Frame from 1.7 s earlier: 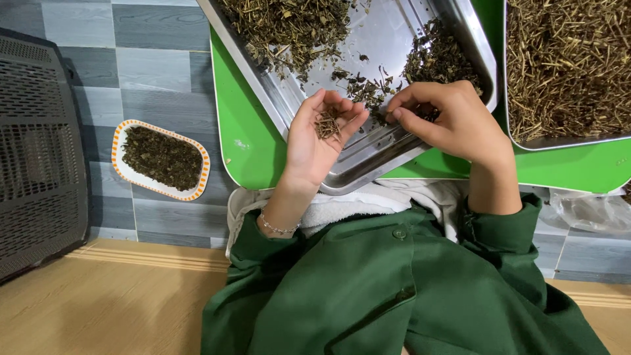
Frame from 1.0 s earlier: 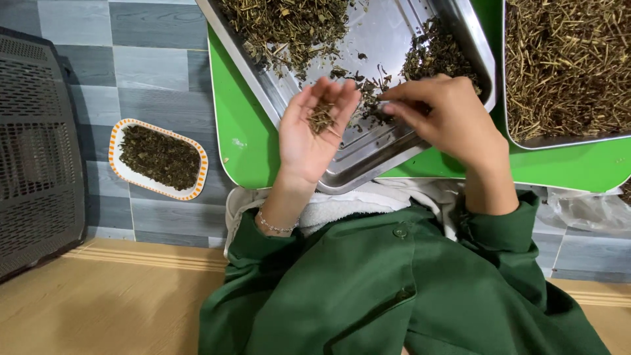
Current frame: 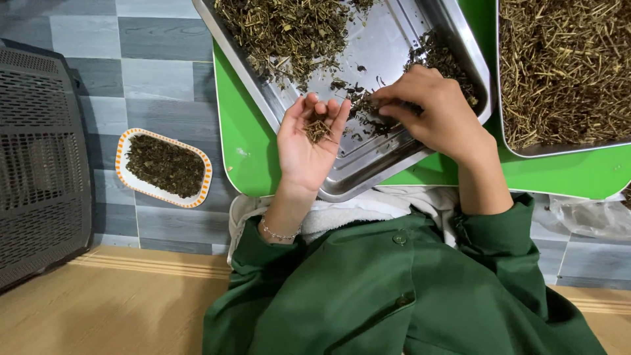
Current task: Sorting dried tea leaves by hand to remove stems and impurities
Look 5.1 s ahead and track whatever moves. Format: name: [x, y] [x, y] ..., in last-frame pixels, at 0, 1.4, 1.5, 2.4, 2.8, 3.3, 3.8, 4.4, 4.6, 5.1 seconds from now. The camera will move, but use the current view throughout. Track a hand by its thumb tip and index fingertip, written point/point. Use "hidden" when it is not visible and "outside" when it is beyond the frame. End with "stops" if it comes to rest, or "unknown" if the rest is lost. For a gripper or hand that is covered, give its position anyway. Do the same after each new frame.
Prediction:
small bunch of tea stems: [317, 129] [316, 130] [317, 131] [318, 129] [336, 134] [335, 133] [324, 131] [322, 131] [323, 131] [332, 131]
left hand: [303, 101]/[313, 100] [302, 104]/[311, 99] [303, 104]/[311, 99] [306, 104]/[316, 101] [329, 105]/[355, 96] [329, 105]/[352, 96] [311, 105]/[318, 112] [310, 103]/[317, 114] [310, 103]/[318, 113] [322, 103]/[346, 93]
right hand: [379, 111]/[373, 98] [375, 105]/[371, 101] [370, 109]/[363, 100] [389, 90]/[390, 90] [356, 121]/[351, 109] [357, 115]/[339, 108] [401, 73]/[397, 65] [382, 98]/[389, 100] [388, 98]/[393, 100] [355, 117]/[361, 113]

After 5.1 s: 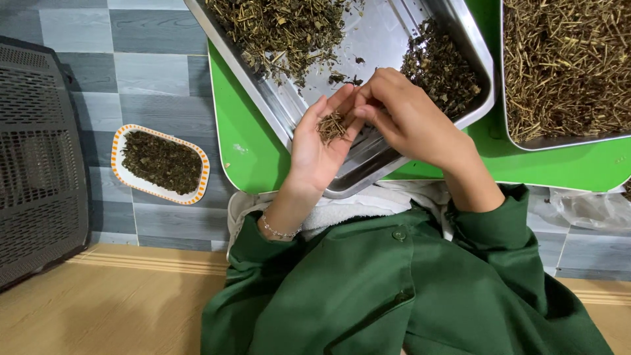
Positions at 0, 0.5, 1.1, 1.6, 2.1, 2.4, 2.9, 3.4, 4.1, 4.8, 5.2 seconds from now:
small bunch of tea stems: [331, 126] [333, 127] [326, 124] [325, 126] [329, 126] [324, 123] [325, 124] [320, 122] [313, 123] stops
left hand: [321, 97]/[345, 87] [323, 100]/[347, 90] [315, 95]/[337, 88] [314, 96]/[334, 91] [323, 96]/[349, 85] [313, 95]/[338, 83] [315, 96]/[341, 82] [305, 96]/[326, 81] [295, 100]/[310, 87] stops
right hand: [356, 112]/[362, 108] [359, 116]/[370, 110] [401, 103]/[388, 104] [383, 90]/[391, 92] [368, 110]/[368, 109] [374, 80]/[377, 73] [375, 85]/[378, 87] [372, 88]/[372, 88] [362, 98]/[360, 96] [358, 97]/[366, 102] [369, 102]/[363, 94]

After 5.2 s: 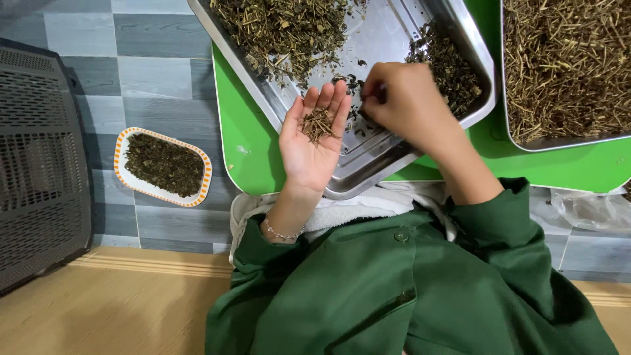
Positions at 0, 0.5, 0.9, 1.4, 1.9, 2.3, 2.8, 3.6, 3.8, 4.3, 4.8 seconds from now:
left hand: [300, 100]/[315, 91] [314, 102]/[338, 90] [300, 99]/[315, 82] [291, 106]/[302, 92] stops
right hand: [371, 103]/[365, 95] [342, 103]/[333, 97] [397, 93]/[392, 86] [368, 103]/[362, 86] [362, 102]/[356, 87] [361, 94]/[370, 86] [388, 100]/[386, 101] [348, 79]/[355, 81] [347, 80]/[359, 76] [342, 85]/[339, 83] [351, 91]/[350, 85]

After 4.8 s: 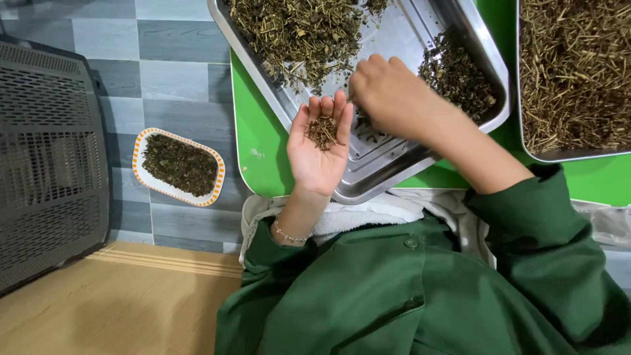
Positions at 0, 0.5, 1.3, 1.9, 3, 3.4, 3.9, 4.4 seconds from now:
left hand: [304, 110]/[314, 100] [306, 104]/[326, 87] [305, 108]/[318, 95] [305, 109]/[319, 98] stops
right hand: [364, 97]/[363, 91] [358, 99]/[361, 82] [437, 111]/[433, 99] [420, 105]/[422, 100] [370, 135]/[369, 130] [417, 116]/[417, 103] [424, 109]/[425, 102] [424, 112]/[424, 103]

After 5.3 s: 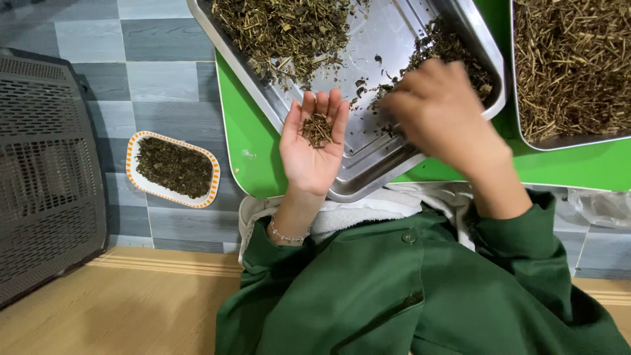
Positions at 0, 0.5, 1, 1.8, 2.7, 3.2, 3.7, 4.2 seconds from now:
left hand: [296, 105]/[308, 96] [296, 106]/[310, 92] [292, 108]/[303, 95] [306, 101]/[328, 84] [299, 105]/[315, 93] stops
right hand: [391, 107]/[387, 104] [351, 110]/[353, 106] [347, 94]/[362, 100] [331, 125]/[317, 112] [336, 146]/[344, 77] [360, 201]/[362, 134] [369, 170]/[388, 98] [405, 166]/[420, 138]

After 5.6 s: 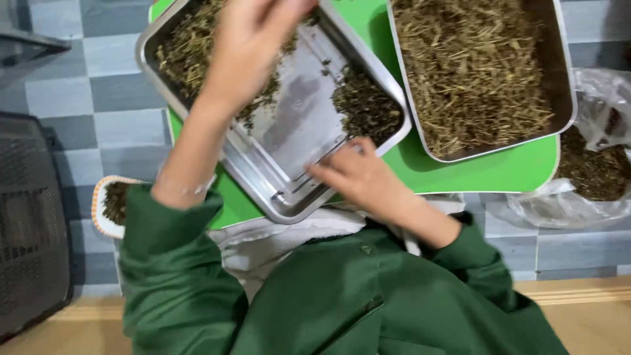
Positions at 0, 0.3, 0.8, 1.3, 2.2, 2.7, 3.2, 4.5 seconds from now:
clump of unsorted tea leaves: hidden hidden [234, 66] [241, 48] [298, 134] stops
left hand: [271, 3]/[289, 10] [140, 114]/[164, 95] [140, 162]/[152, 145] [162, 157]/[177, 141] [269, 139]/[265, 126] [299, 157]/[286, 148] [286, 153]/[285, 152] [269, 143]/[281, 125]
right hand: [337, 166]/[312, 165] [291, 150]/[275, 119] [238, 81]/[216, 52] [233, 54]/[230, 33] [305, 122]/[301, 118] [319, 141]/[319, 132] [317, 132]/[318, 129] [315, 134]/[315, 124]

